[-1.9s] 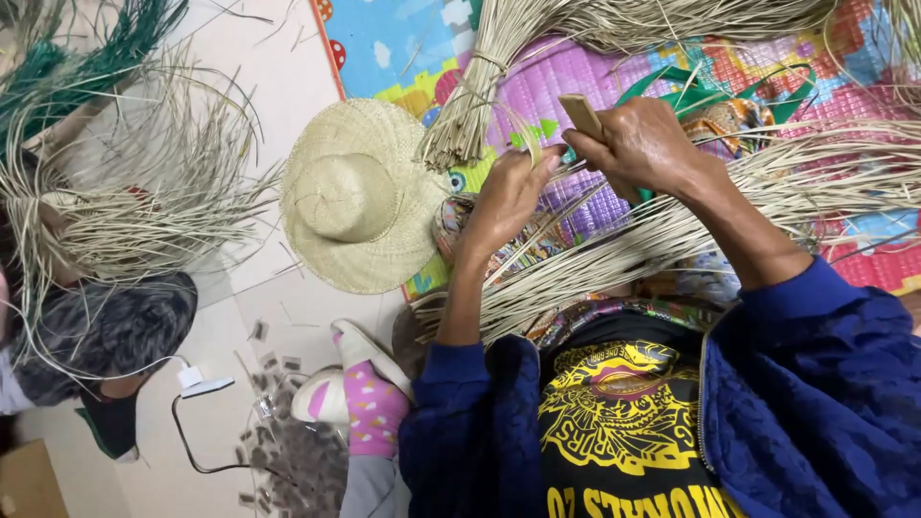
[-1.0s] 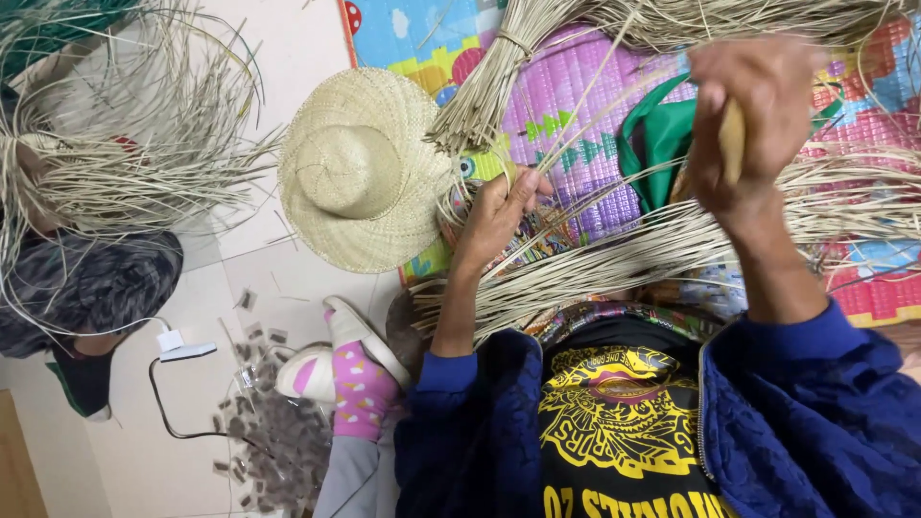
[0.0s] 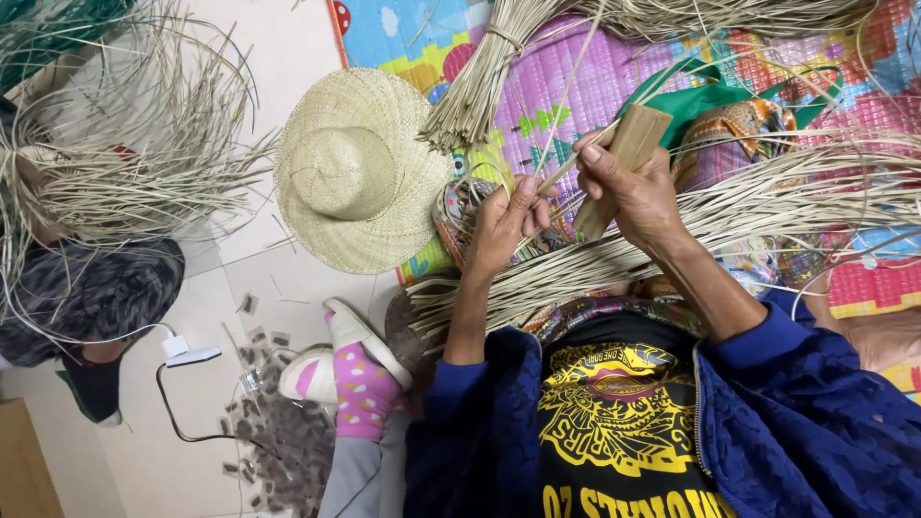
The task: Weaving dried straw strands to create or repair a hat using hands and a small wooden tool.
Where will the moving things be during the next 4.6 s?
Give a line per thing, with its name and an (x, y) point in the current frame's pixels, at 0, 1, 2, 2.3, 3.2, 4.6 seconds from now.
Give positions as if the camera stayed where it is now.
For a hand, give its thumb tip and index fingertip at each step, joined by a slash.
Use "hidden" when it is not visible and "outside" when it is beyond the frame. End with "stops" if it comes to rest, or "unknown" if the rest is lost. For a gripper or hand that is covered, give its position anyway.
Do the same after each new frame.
flat wooden tool: (622, 170) (609, 184) (628, 169) (614, 176) (621, 184) (586, 190)
thin dried straw strand: (561, 167) (561, 177) (557, 168) (558, 172) (560, 157) (548, 183)
left hand: (531, 183)/(557, 193) (548, 186)/(554, 199) (524, 181)/(534, 166) (549, 189)/(551, 174) (534, 181)/(537, 182) (555, 193)/(562, 197)
right hand: (586, 148)/(582, 144) (561, 166)/(574, 172) (588, 146)/(604, 143) (571, 158)/(589, 152) (586, 154)/(594, 152) (559, 167)/(564, 167)

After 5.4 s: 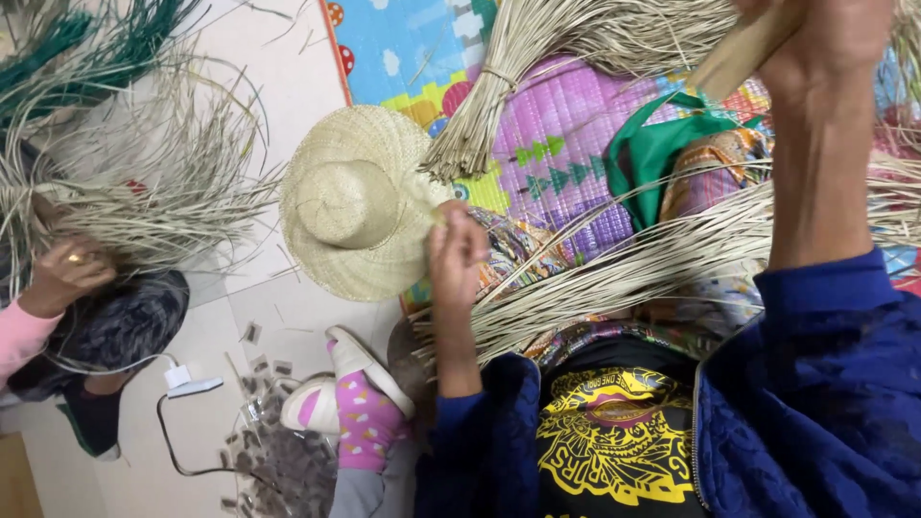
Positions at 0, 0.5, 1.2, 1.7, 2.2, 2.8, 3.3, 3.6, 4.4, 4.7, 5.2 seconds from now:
flat wooden tool: (585, 202) (588, 200) (606, 168) (606, 191) (597, 191) (590, 197) (592, 194) (590, 197) (584, 201) (572, 211) (557, 218)
thin dried straw strand: (435, 216) (540, 201) (568, 202) (556, 197) (553, 192) (550, 199) (547, 200) (544, 201) (541, 200) (536, 202) (526, 203)
left hand: (453, 213)/(468, 208) (539, 197)/(556, 202) (579, 216)/(584, 215) (563, 199)/(577, 207) (555, 194)/(564, 185) (554, 203)/(552, 204) (549, 205)/(549, 203) (547, 205)/(547, 202) (546, 204)/(545, 202) (540, 205)/(540, 205) (526, 197)/(523, 196)

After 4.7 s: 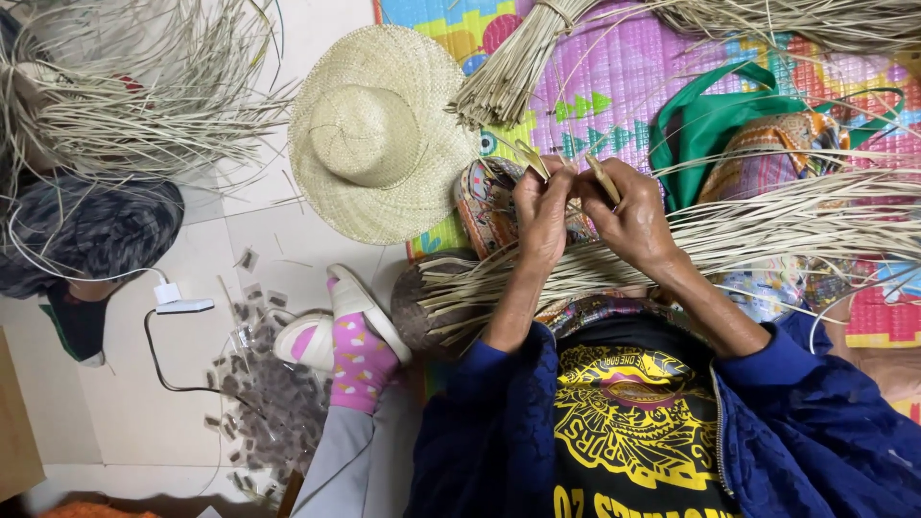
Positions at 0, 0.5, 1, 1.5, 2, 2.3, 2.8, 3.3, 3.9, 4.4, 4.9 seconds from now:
flat wooden tool: (606, 184) (588, 189) (641, 159) (628, 186) (603, 203) (587, 222) (562, 226) (548, 229) (540, 249) (552, 266) (546, 340)
thin dried straw strand: (567, 168) (556, 168) (595, 197) (573, 166) (566, 181) (557, 197) (535, 200) (530, 201) (514, 207) (504, 213) (481, 269)
left hand: (570, 172)/(570, 172) (556, 161)/(553, 160) (577, 203)/(574, 220) (564, 176)/(557, 147) (555, 180)/(558, 183) (548, 182)/(548, 186) (526, 174)/(527, 176) (522, 166)/(521, 169) (504, 150)/(503, 153) (472, 140)/(471, 142) (419, 142)/(418, 144)
right hand: (584, 193)/(578, 188) (581, 194)/(577, 194) (614, 165)/(606, 160) (593, 178)/(590, 173) (580, 190)/(571, 186) (571, 207)/(565, 198) (547, 221)/(546, 208) (536, 238)/(542, 225) (536, 259)/(536, 253) (542, 284)/(541, 289) (541, 348)/(533, 353)

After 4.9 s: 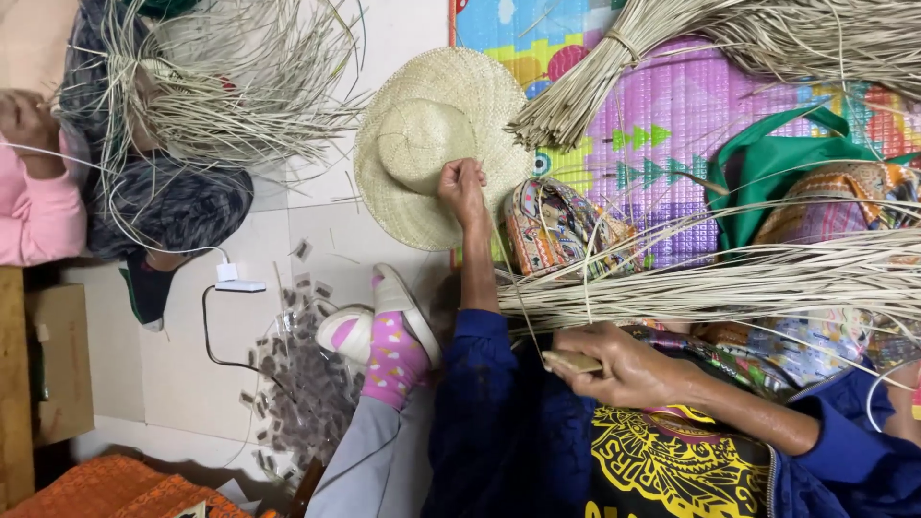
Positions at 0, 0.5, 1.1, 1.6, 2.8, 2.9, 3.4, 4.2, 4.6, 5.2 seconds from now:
flat wooden tool: (576, 363) (606, 293) (708, 196) (710, 193) (880, 123) (903, 130) (907, 129) (686, 178) (685, 205) (785, 184)
thin dried straw strand: (518, 288) (518, 242) (670, 166) (678, 171) (778, 186) (793, 193) (790, 206) (671, 144) (668, 164) (688, 144)
left hand: (474, 163)/(472, 164) (519, 141)/(520, 141) (655, 173)/(670, 164) (665, 175)/(675, 169) (709, 267)/(723, 264) (720, 278)/(732, 276) (728, 297)/(733, 292) (646, 171)/(649, 163) (647, 173)/(654, 163) (632, 193)/(634, 187)
right hand: (570, 371)/(562, 374) (585, 316)/(575, 302) (666, 162)/(677, 158) (684, 155)/(692, 152) (870, 78)/(892, 75) (892, 82)/(915, 82) (906, 94)/(916, 90) (686, 176)/(683, 142) (696, 187)/(671, 158) (782, 133)/(757, 125)

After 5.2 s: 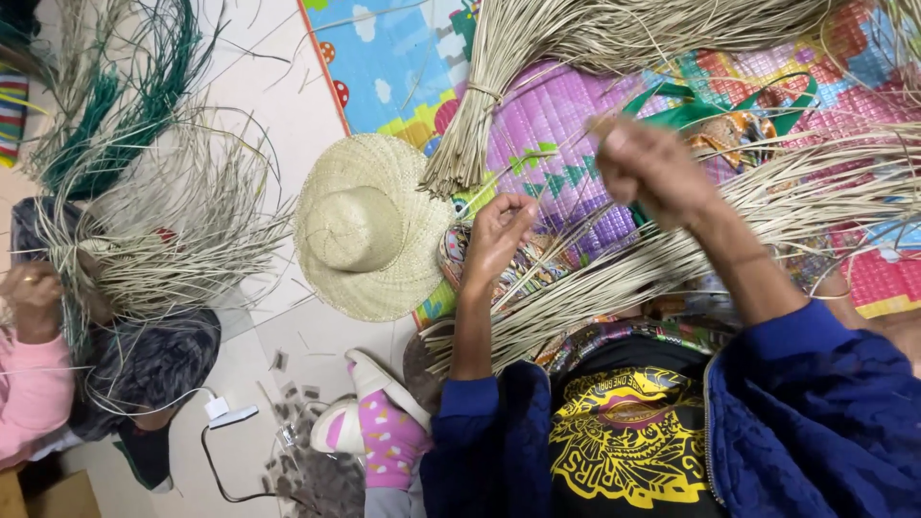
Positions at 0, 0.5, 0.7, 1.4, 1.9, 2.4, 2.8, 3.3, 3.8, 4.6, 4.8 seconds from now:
flat wooden tool: (633, 170) (710, 106) (621, 207) (588, 228) (583, 214) (628, 151) (690, 118) (572, 217) (577, 214) (596, 205) (608, 185)
thin dried straw strand: (554, 161) (608, 146) (551, 176) (556, 191) (559, 178) (548, 179) (555, 170) (540, 195) (550, 189) (547, 207) (544, 205)
left hand: (535, 213)/(536, 207) (542, 219)/(545, 214) (542, 207)/(545, 202) (542, 208)/(546, 200) (538, 203)/(544, 205) (502, 248)/(507, 255) (426, 291)/(430, 293) (525, 199)/(528, 175) (541, 204)/(542, 191) (534, 236)/(542, 247) (512, 266)/(519, 277)
right hand: (609, 133)/(592, 131) (711, 55)/(680, 46) (605, 155)/(579, 165) (567, 205)/(542, 185) (566, 199)/(544, 182) (608, 131)/(605, 109) (670, 81)/(672, 65) (553, 200)/(539, 185) (560, 196)/(548, 176) (580, 183)/(569, 167) (592, 161)/(585, 148)

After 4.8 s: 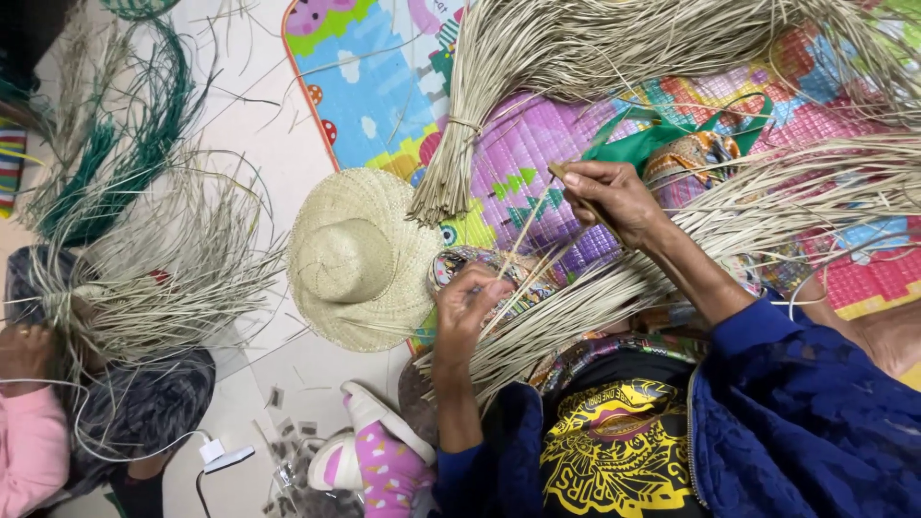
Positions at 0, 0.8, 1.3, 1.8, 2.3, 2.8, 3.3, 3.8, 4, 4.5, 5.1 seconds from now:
flat wooden tool: (587, 203) (649, 137) (658, 171) (547, 245) (630, 153) (547, 253) (564, 251) (582, 241) (582, 239) (607, 220) (554, 229)
thin dried straw strand: (527, 226) (507, 219) (507, 226) (507, 234) (554, 181) (530, 242) (535, 239) (507, 247) (507, 250) (497, 254) (532, 235)
left hand: (499, 286)/(507, 296) (394, 307)/(396, 311) (409, 278)/(412, 278) (514, 252)/(521, 262) (508, 259)/(513, 251) (523, 255)/(530, 262) (521, 249)/(531, 251) (454, 279)/(458, 279) (444, 285)/(447, 284) (405, 313)/(408, 312) (524, 251)/(527, 243)
right hand: (570, 181)/(563, 169) (637, 109)/(641, 92) (646, 119)/(632, 133) (511, 231)/(511, 231) (597, 116)/(600, 122) (525, 246)/(524, 228) (544, 237)/(533, 219) (565, 217)/(555, 196) (563, 216)/(557, 195) (588, 191)/(581, 172) (530, 237)/(532, 207)

